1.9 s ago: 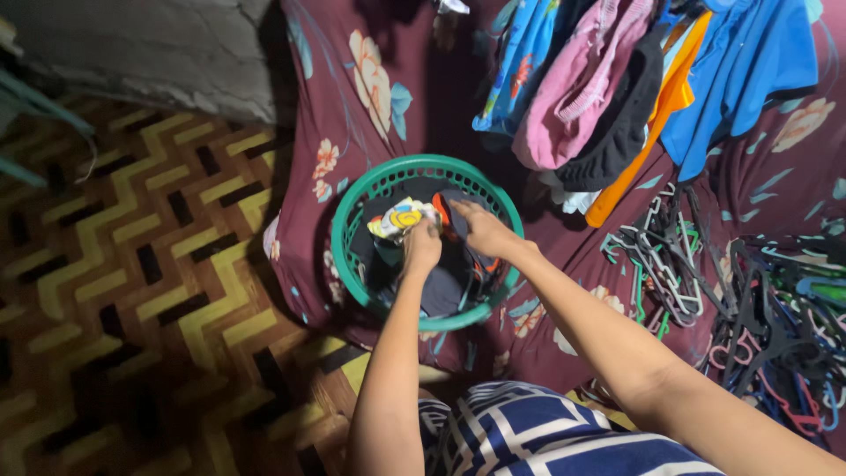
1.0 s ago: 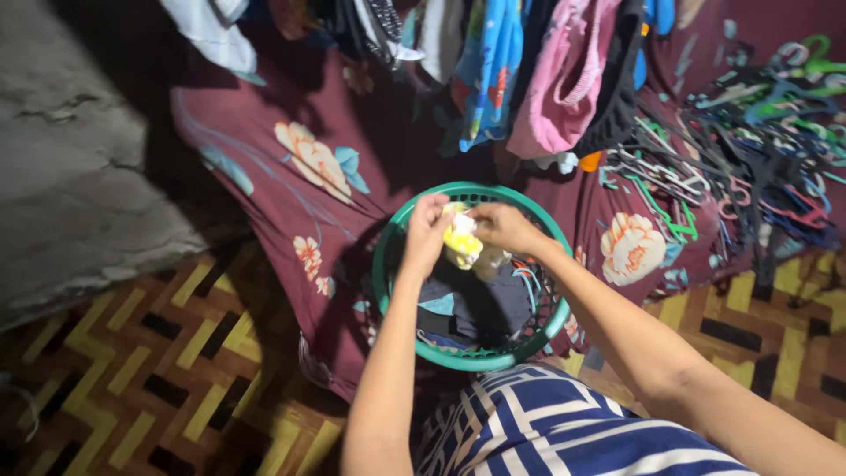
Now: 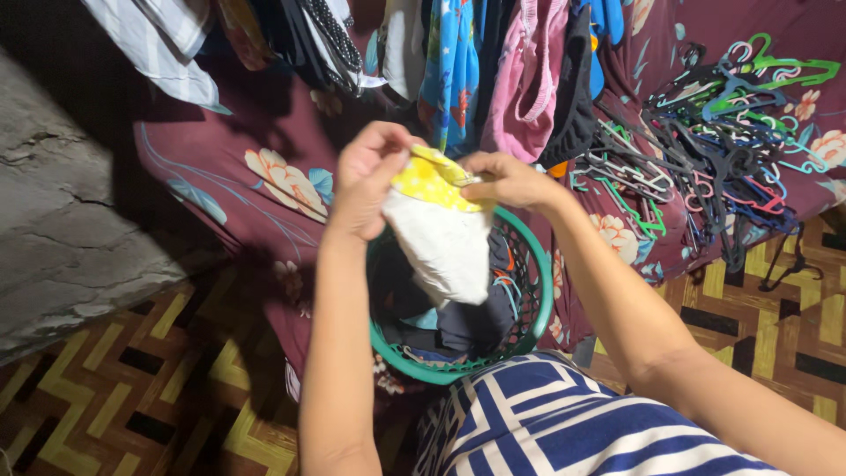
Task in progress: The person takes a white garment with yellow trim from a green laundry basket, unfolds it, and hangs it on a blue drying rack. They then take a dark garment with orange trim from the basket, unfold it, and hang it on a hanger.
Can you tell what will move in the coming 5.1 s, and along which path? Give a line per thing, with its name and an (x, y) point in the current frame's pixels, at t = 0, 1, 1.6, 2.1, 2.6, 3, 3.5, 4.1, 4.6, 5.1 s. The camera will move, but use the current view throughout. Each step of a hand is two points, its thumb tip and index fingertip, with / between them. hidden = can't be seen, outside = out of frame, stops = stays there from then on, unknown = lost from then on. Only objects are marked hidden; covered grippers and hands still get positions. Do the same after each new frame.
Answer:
white garment with yellow trim: (440, 227) (459, 230) (469, 219) (451, 225) (445, 217) (452, 209) (454, 230) (445, 232) (444, 221) (447, 220)
left hand: (406, 155)/(403, 143) (428, 186)/(434, 185) (415, 216)/(413, 209) (429, 187)/(429, 167) (410, 184)/(415, 171) (397, 212)/(399, 198) (416, 217)/(404, 196) (396, 211)/(390, 193) (408, 201)/(416, 184) (429, 216)/(429, 205)
right hand: (463, 196)/(453, 184) (466, 199)/(449, 164) (502, 141)/(494, 135) (470, 188)/(464, 176) (471, 206)/(461, 177) (491, 169)/(469, 157) (495, 185)/(495, 168) (474, 211)/(470, 200) (456, 212)/(452, 202) (455, 189)/(442, 180)

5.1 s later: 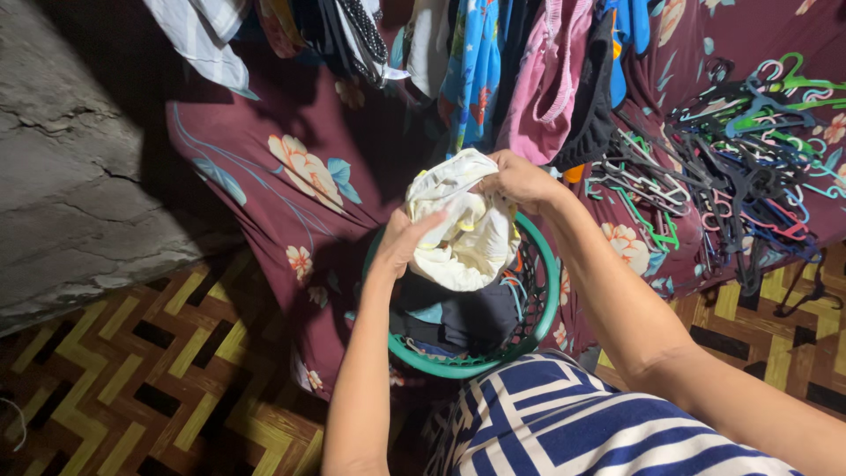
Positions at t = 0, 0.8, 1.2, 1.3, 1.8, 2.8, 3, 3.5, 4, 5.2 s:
white garment with yellow trim: (461, 222) (447, 222) (447, 226) (447, 220) (424, 212) (462, 227) (453, 230) (443, 221) (444, 243) (427, 234)
left hand: (443, 216)/(444, 206) (425, 185)/(444, 191) (428, 196)/(440, 188) (427, 196)/(434, 188) (325, 227)/(326, 218) (455, 200)/(451, 191) (444, 187)/(448, 184) (414, 187)/(420, 152) (397, 215)/(379, 202) (409, 197)/(411, 191)
right hand: (472, 192)/(459, 182) (468, 189)/(469, 205) (454, 193)/(448, 197) (461, 172)/(453, 171) (547, 122)/(542, 119) (459, 181)/(443, 173) (466, 183)/(455, 173) (443, 196)/(448, 188) (470, 206)/(460, 196) (424, 262)/(407, 259)

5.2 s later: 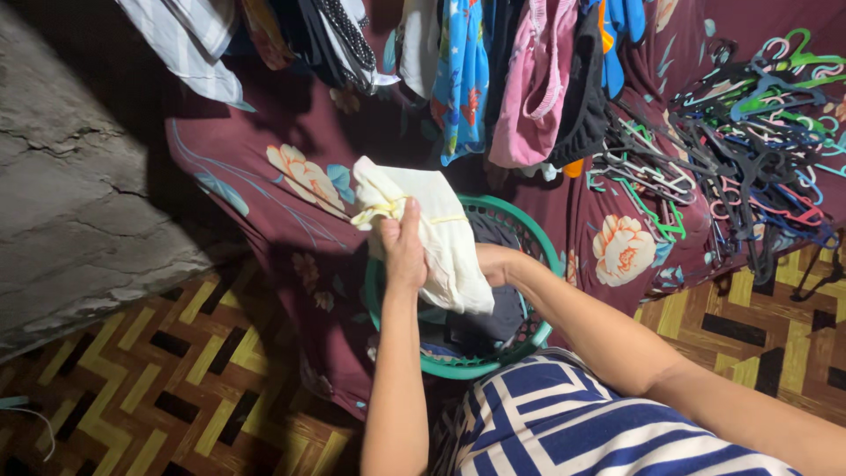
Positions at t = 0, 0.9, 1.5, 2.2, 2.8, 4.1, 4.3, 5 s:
white garment with yellow trim: (434, 235) (357, 232) (424, 216) (443, 222) (446, 218) (495, 204) (521, 186) (491, 208)
left hand: (410, 201)/(413, 195) (378, 199)/(364, 189) (371, 212)/(360, 203) (445, 201)/(434, 195) (445, 201)/(437, 191) (434, 193)/(436, 171) (404, 196)/(408, 182) (419, 182)/(439, 162)
right hand: (433, 264)/(417, 262) (499, 190)/(491, 189) (524, 163)/(512, 173) (494, 196)/(493, 165) (485, 194)/(476, 189) (548, 133)/(540, 130) (599, 104)/(594, 106) (524, 154)/(514, 132)

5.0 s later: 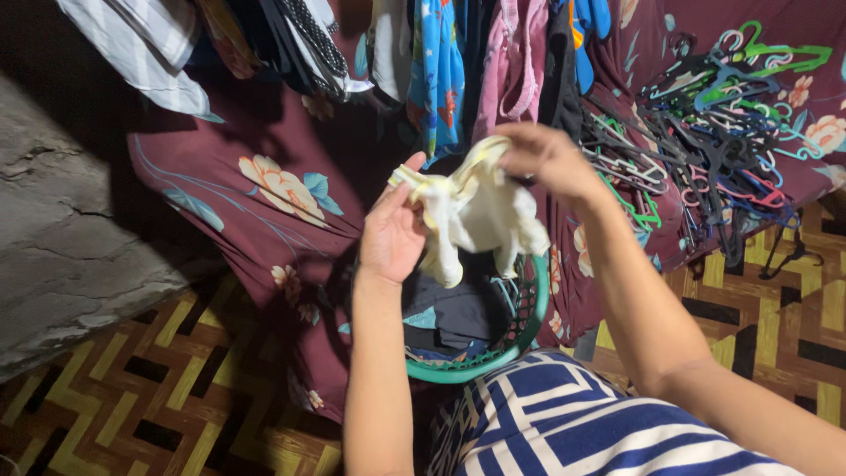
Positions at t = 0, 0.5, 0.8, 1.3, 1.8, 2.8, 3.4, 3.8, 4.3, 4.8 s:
white garment with yellow trim: (476, 212) (461, 218) (474, 223) (465, 218) (423, 191) (435, 211) (420, 180) (427, 158) (412, 174) (418, 173)
left hand: (403, 188)/(422, 167) (421, 196)/(416, 168) (428, 183)/(428, 175) (454, 151)/(468, 150) (362, 150)/(375, 141) (383, 186)/(388, 190) (300, 150)/(313, 156) (281, 155)/(272, 150) (290, 147)/(286, 139) (445, 182)/(435, 163)
right hand: (505, 157)/(495, 136) (465, 179)/(463, 183) (460, 184)/(455, 189) (467, 191)/(442, 139) (506, 166)/(495, 161) (466, 144)/(462, 141) (513, 67)/(505, 75) (526, 41)/(503, 27) (477, 61)/(465, 49) (399, 90)/(386, 69)

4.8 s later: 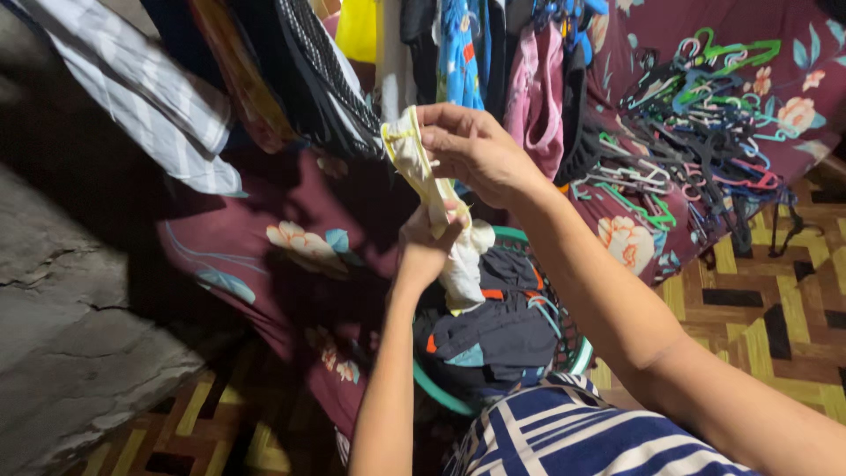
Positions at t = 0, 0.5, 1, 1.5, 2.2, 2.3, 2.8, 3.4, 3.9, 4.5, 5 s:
white garment with yellow trim: (443, 212) (452, 198) (444, 173) (444, 167) (416, 106) (409, 82) (378, 16) (382, 52) (383, 60) (388, 57) (404, 219)
left hand: (465, 220)/(451, 206) (480, 213)/(465, 206) (441, 72)/(421, 73) (392, 25)/(405, 7) outside outside outside outside outside outside (373, 62)/(362, 45)
right hand: (427, 136)/(410, 124) (440, 106)/(415, 77) outside outside outside outside outside outside outside outside (370, 89)/(378, 65)

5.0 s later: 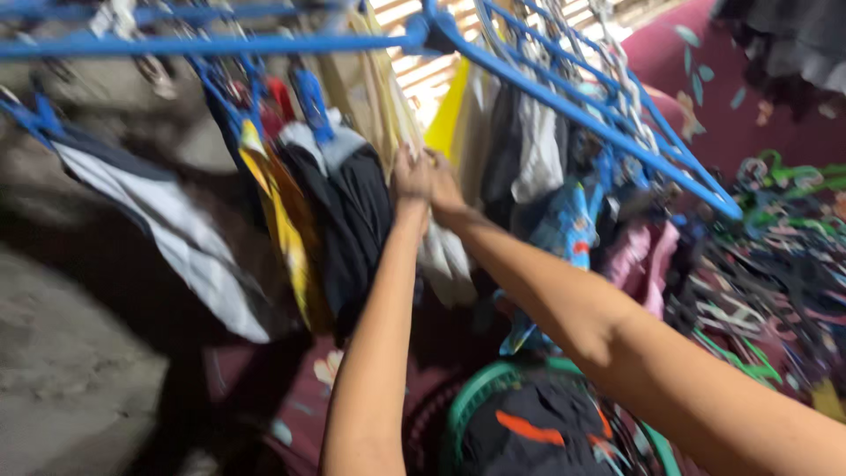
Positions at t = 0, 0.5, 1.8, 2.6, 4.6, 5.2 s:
dark garment with orange trim: (535, 430) (535, 430) outside (610, 448) (534, 415) outside
left hand: (421, 150)/(410, 137) (467, 367)/(464, 355) (557, 459)/(539, 452) (583, 436)/(599, 420) (467, 365)/(468, 352) (486, 414)/(484, 398)
right hand: (414, 173)/(421, 154) (460, 394)/(453, 398) (550, 436)/(534, 426) (651, 390)/(632, 394) (548, 326)/(537, 294) (543, 434)/(538, 414)

